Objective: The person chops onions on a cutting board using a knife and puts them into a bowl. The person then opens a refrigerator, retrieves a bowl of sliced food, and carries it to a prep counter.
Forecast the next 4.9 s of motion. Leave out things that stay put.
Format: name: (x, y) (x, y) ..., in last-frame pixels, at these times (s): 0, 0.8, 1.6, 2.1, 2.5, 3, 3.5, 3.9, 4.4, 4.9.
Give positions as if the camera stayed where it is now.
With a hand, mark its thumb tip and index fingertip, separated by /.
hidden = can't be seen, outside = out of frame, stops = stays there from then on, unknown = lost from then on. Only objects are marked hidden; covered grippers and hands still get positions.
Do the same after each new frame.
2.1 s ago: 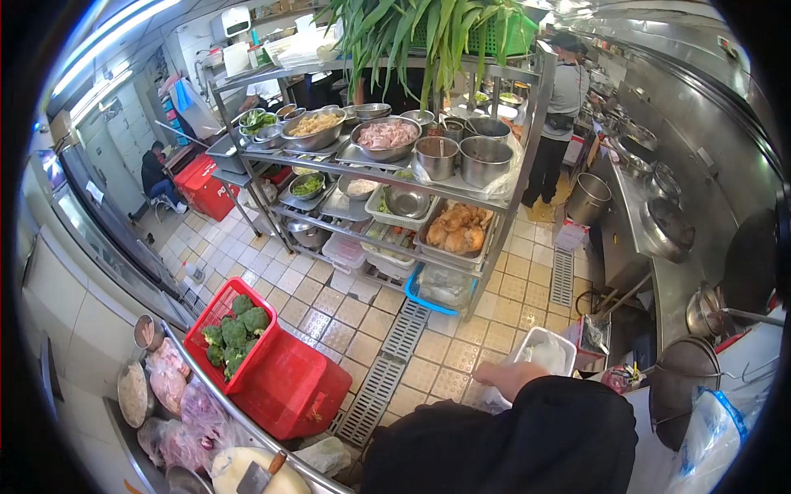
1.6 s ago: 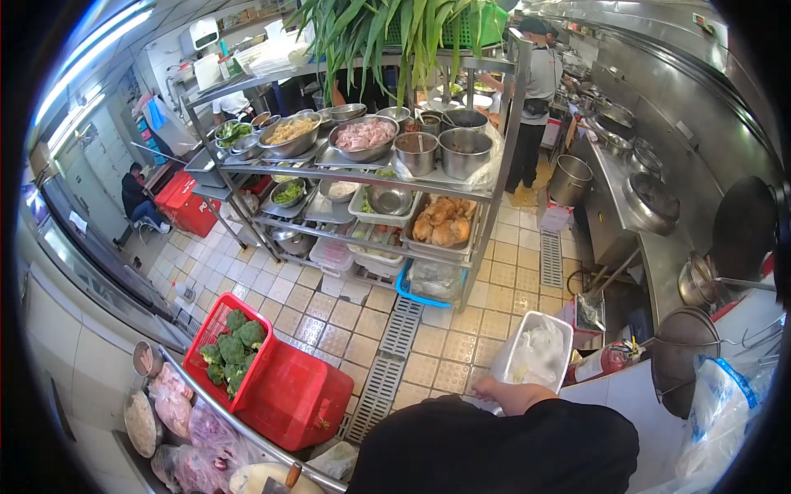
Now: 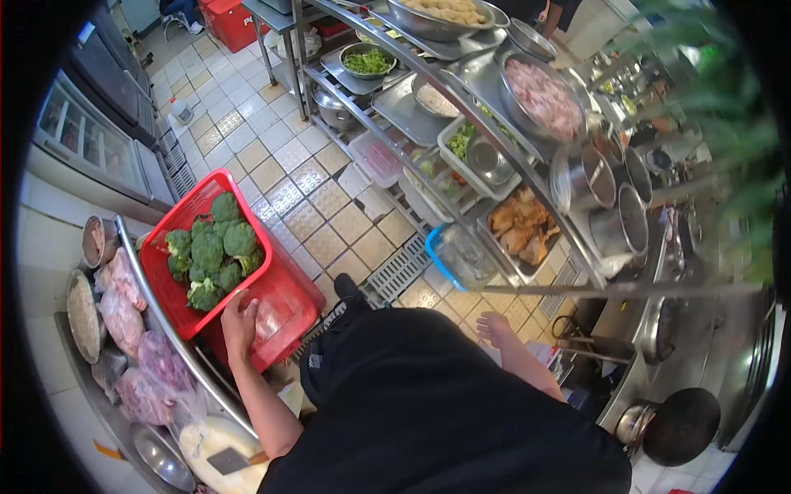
empty steel bowl: (489, 161) (489, 161) (482, 202) (414, 211) (382, 290) (331, 394) outside outside hidden hidden
left hand: (257, 303)/(247, 292) (301, 376)/(303, 378) (276, 276)/(274, 275) (273, 271)/(271, 266) (323, 314)/(331, 308) (303, 420)/(301, 411) outside outside outside (193, 423)/(190, 427)
right hand: (486, 311)/(482, 312) (493, 194)/(493, 194) (505, 241)/(507, 241) (446, 234)/(439, 229) (421, 288)/(413, 271) (386, 361)/(372, 348) (412, 320)/(412, 324) (377, 349)/(379, 349) (452, 348)/(451, 351) (443, 270)/(438, 274)

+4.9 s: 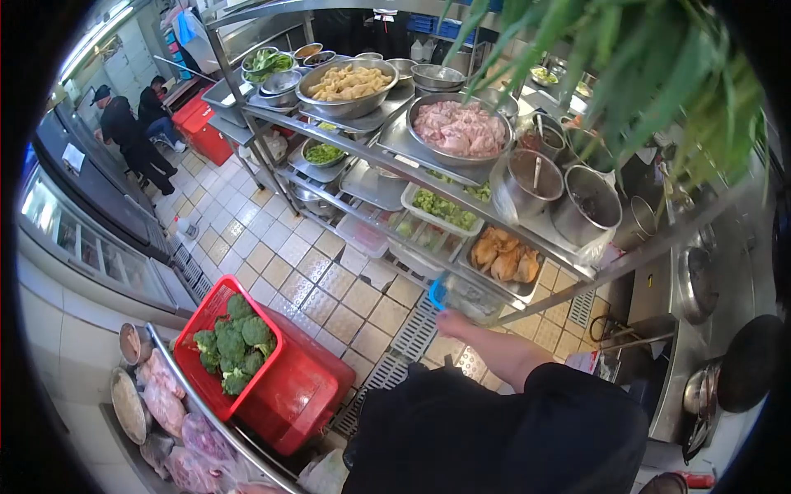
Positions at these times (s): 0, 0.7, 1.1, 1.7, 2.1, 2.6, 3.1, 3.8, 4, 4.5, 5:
glass refrigerator door: (80, 247) (80, 247) (97, 247) (84, 247) (75, 209) (79, 168) stops
steel bowl of sliced meat: hidden hidden hidden hidden hidden (37, 254) (37, 254) (36, 253) (35, 252) (44, 218) (59, 205)
left hand: (238, 489)/(236, 493) (129, 329)/(127, 329) (79, 255)/(78, 267) (62, 257)/(59, 278) (70, 210)/(69, 212) unknown
right hand: (437, 318)/(436, 322) (400, 240)/(399, 244) (332, 198)/(333, 200) (183, 180)/(183, 185) (144, 208)/(138, 211) (169, 186)/(159, 187) (164, 181)/(165, 181) (164, 190)/(167, 191) (164, 191)/(167, 191) (171, 191)/(175, 192) (142, 212)/(142, 218)

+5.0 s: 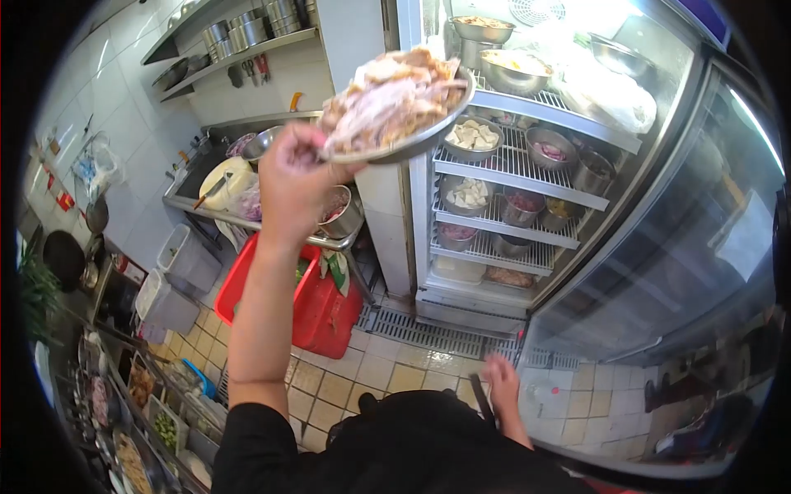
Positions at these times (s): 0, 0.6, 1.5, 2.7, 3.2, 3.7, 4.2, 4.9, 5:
glass refrigerator door: (667, 284) (667, 284) (544, 203) hidden hidden hidden hidden hidden hidden
steel bowl of sliced meat: (395, 106) (314, 272) (226, 313) (141, 355) (112, 334) (109, 376) (122, 388) (150, 390) (151, 389)
left hand: (357, 164)/(328, 146) (307, 318)/(280, 300) (241, 349)/(223, 350) (152, 375)/(144, 379) (124, 344)/(118, 350) (121, 372)/(119, 385) (132, 378)/(134, 393) (155, 376)/(162, 389) (156, 375)/(163, 389)
right hand: (495, 365)/(492, 357) (333, 300)/(327, 286) (538, 163)/(556, 164) (310, 273)/(316, 267) (98, 313)/(98, 316) (119, 418)/(120, 422) (130, 425)/(131, 431) (123, 422)/(126, 427) (122, 420)/(124, 424)

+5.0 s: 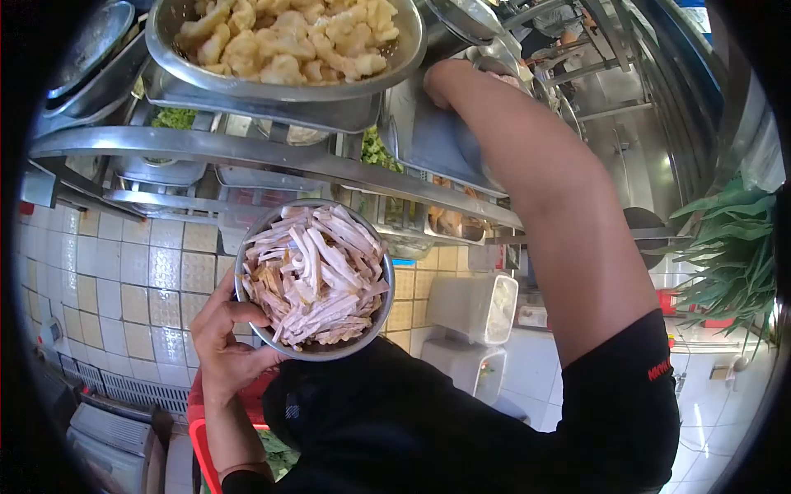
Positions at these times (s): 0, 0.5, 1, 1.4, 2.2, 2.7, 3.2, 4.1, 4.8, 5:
steel bowl of sliced meat: (314, 279) (323, 278) (323, 267) (337, 301) (469, 60) (511, 31) (480, 49) hidden (463, 42) (463, 42)
steel bowl with meat scraps: (493, 59) (493, 59) (493, 59) (493, 59) (493, 58) (581, 78) (595, 140) (572, 117) (537, 156) (540, 154)
left hand: (298, 345)/(260, 319) (298, 343)/(264, 312) (316, 344)/(274, 317) (352, 368)/(311, 367) (454, 126)/(424, 77) (513, 44)/(503, 25) (471, 40)/(466, 38) (544, 82)/(509, 88) (513, 130)/(471, 144) (513, 129)/(471, 144)
right hand: (454, 103)/(449, 98) (428, 83)/(425, 71) (553, 103)/(548, 91) (535, 69)/(533, 72) (510, 60)/(510, 62) (588, 98)/(582, 98) (598, 163)/(599, 171) (527, 135)/(524, 115) (574, 180)/(568, 184) (591, 36)/(590, 59)

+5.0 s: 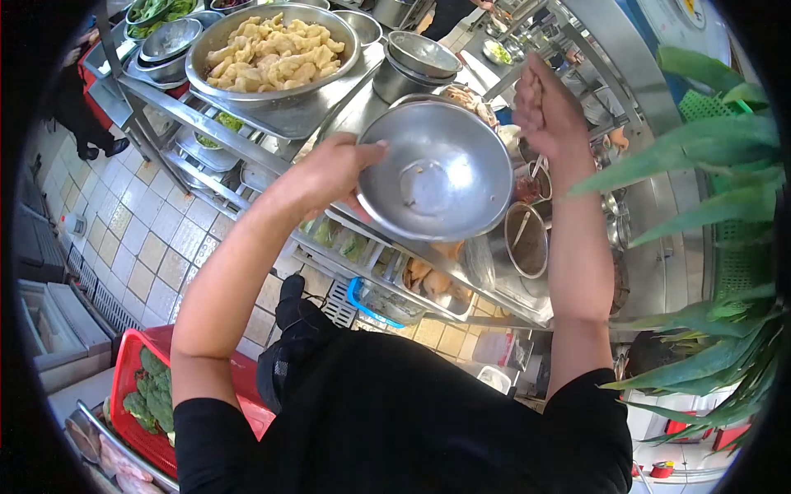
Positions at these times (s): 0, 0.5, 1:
steel bowl with meat scraps: (434, 170) (271, 196) (333, 180)
left hand: (399, 141)/(380, 164) (220, 176)/(234, 190) (294, 129)/(292, 152)
right hand: (531, 57)/(530, 81) (473, 87)/(478, 97) (546, 90)/(543, 85)

